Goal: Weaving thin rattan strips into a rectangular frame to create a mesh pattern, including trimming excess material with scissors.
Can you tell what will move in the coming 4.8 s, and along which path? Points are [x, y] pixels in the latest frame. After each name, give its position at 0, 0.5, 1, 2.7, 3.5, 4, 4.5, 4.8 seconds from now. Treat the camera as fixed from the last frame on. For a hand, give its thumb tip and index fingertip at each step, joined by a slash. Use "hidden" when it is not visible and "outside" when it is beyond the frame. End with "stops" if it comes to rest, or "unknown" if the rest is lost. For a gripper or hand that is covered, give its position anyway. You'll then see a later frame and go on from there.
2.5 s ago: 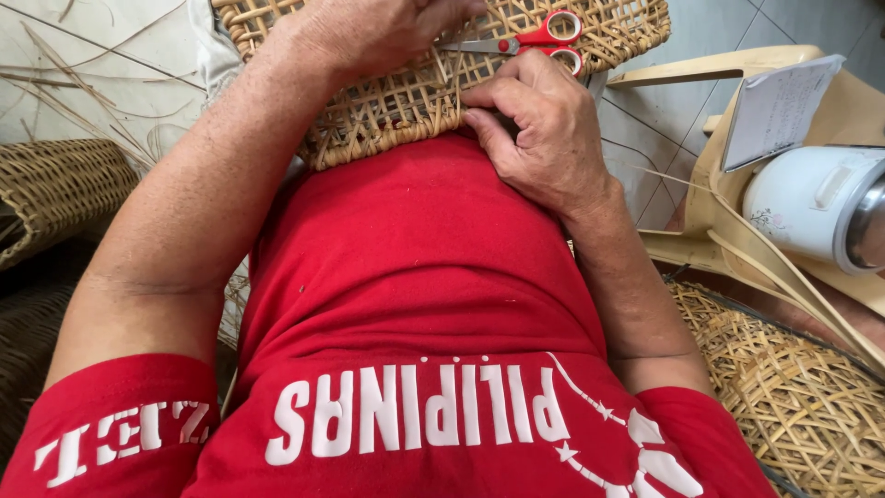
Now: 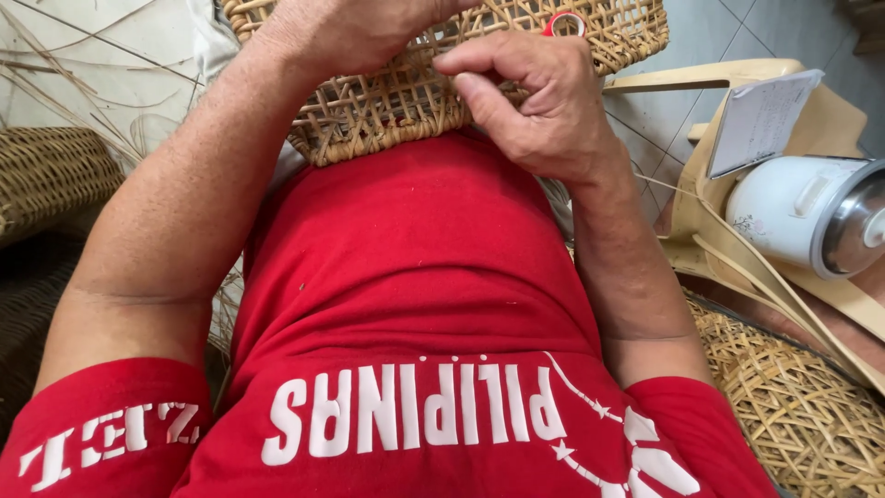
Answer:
rectangular woven rattan mesh panel: [412, 76] [414, 80] [468, 14] outside outside outside outside outside
thin rattan strip: [440, 55] [448, 70] [448, 33] [425, 24] [454, 42] [447, 16] [446, 31] [441, 20]

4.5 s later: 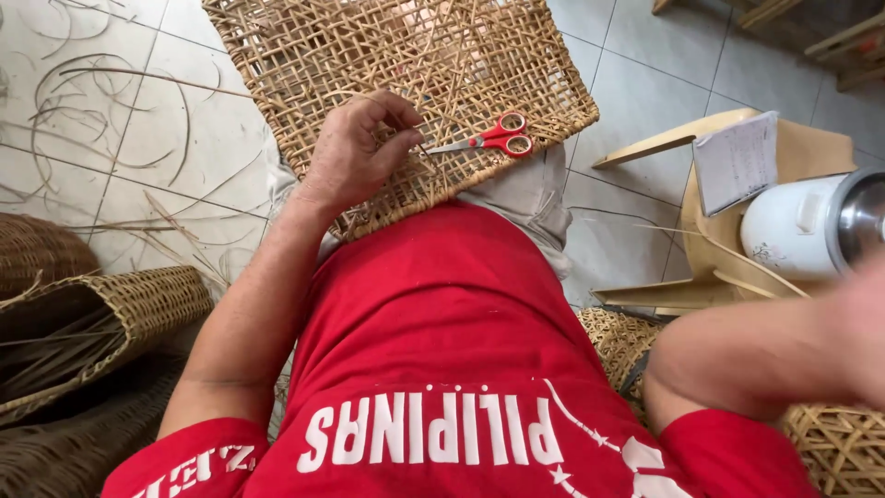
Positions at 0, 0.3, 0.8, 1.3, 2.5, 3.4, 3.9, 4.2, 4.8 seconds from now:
rectangular woven rattan mesh panel: [408, 69] [410, 71] [410, 80] [426, 83] [416, 90] [423, 102] stops
thin rattan strip: [418, 141] [413, 135] [407, 125] [410, 109] [386, 95] [388, 99] [380, 111] stops
left hand: [415, 137]/[412, 130] [414, 135]/[412, 129] [424, 138]/[420, 137] [419, 135]/[417, 120] [408, 129]/[402, 104] [429, 137]/[412, 114] [422, 159]/[409, 142] [414, 161]/[410, 152] [410, 162]/[405, 147]
right hand: [836, 260]/[796, 270] [492, 186]/[479, 174] [463, 175]/[455, 170] [462, 179]/[456, 174] [446, 205]/[441, 188] [440, 193]/[440, 172] [440, 199]/[439, 188] [439, 198]/[434, 185] [438, 211]/[427, 186]

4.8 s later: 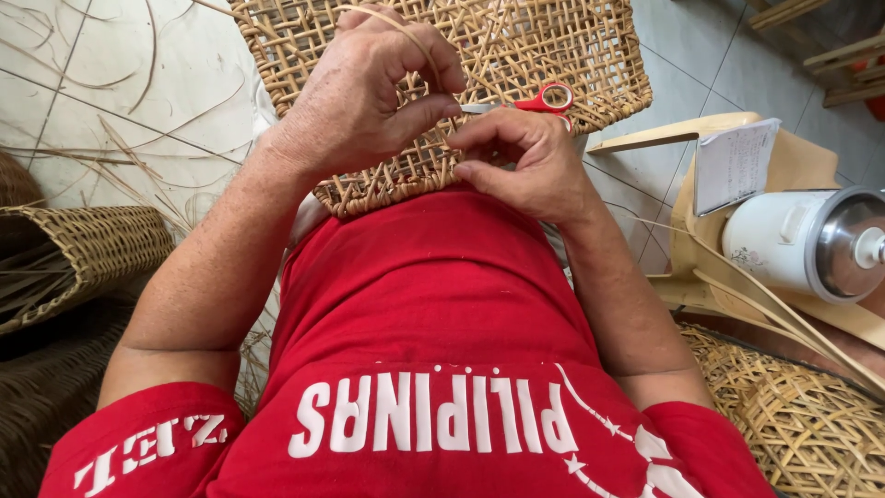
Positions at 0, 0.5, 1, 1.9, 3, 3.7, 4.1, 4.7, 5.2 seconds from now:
rectangular woven rattan mesh panel: [470, 48] [468, 47] [460, 42] [461, 40] [445, 43] [449, 26] [432, 16] [437, 12] [430, 20]
thin rattan strip: [420, 47] [416, 56] [408, 84] [434, 61] [414, 43] [496, 180] [516, 198] [472, 206] [472, 206]
left hand: [447, 113]/[448, 93] [448, 107]/[450, 98] [465, 111]/[451, 114] [455, 118]/[453, 98] [446, 131]/[466, 112] [412, 216]/[436, 198] [437, 161]/[419, 111] [445, 94]/[436, 63] [464, 113]/[459, 81]
right hand: [465, 173]/[459, 144] [498, 164]/[493, 148] [498, 165]/[496, 150] [496, 166]/[489, 151] [481, 168]/[492, 175] [526, 188]/[528, 194] [562, 200]/[555, 217] [499, 190]/[481, 172] [519, 126]/[533, 82]

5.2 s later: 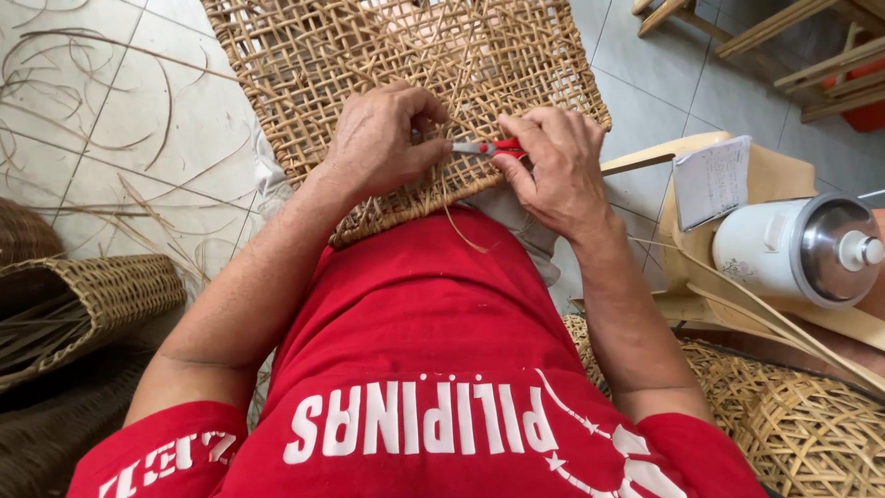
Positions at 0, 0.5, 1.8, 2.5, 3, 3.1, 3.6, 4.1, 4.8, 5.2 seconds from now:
rectangular woven rattan mesh panel: [408, 66] [427, 65] [411, 72] [417, 73] stops
red-handled scissors: [495, 147] [522, 239] hidden [504, 219] stops
thin rattan strip: [458, 232] [458, 232] [494, 188] [470, 211] [495, 175] [505, 176] [492, 176] [497, 160] [476, 198] [474, 191]
left hand: [444, 145]/[437, 118] [423, 134]/[420, 70] [436, 178]/[435, 161] [431, 180]/[446, 164] [428, 178]/[447, 160] [425, 170]/[444, 159] [431, 170]/[459, 158] [426, 172]/[458, 161] [420, 178]/[448, 163] [422, 185]/[427, 177]
right hand: [496, 153]/[505, 113] [533, 252]/[526, 240] [476, 213]/[463, 218] [498, 239]/[493, 196] [452, 197]/[454, 207] [460, 194]/[460, 208] [455, 207]/[454, 206] [470, 186]/[464, 200] [514, 169]/[501, 197] [531, 168]/[519, 194]

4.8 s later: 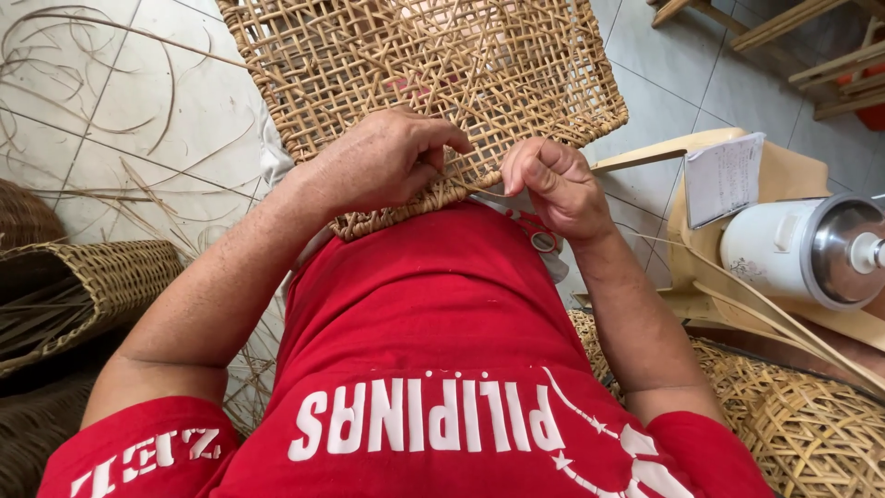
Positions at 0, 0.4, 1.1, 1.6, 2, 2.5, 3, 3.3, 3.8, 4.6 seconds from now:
thin rattan strip: [484, 191] [483, 183] [491, 173] [516, 99] [514, 179] [478, 191] [526, 169] [466, 198] [464, 198] [467, 206]
left hand: [428, 168]/[457, 154] [429, 176]/[434, 168] [452, 187]/[455, 175] [458, 195]/[466, 155] [446, 201]/[454, 152] [446, 196]/[452, 160] [445, 202]/[448, 173] [425, 197]/[436, 174] [370, 222]/[412, 177] [441, 205]/[443, 166]
right hand: [524, 161]/[510, 190] [542, 160]/[529, 187] [466, 191]/[463, 187] [473, 180]/[472, 189] [481, 207]/[479, 212] [493, 196]/[491, 198] [485, 212]/[471, 212] [477, 205]/[491, 216] [480, 209]/[492, 212] [481, 217]/[500, 219]

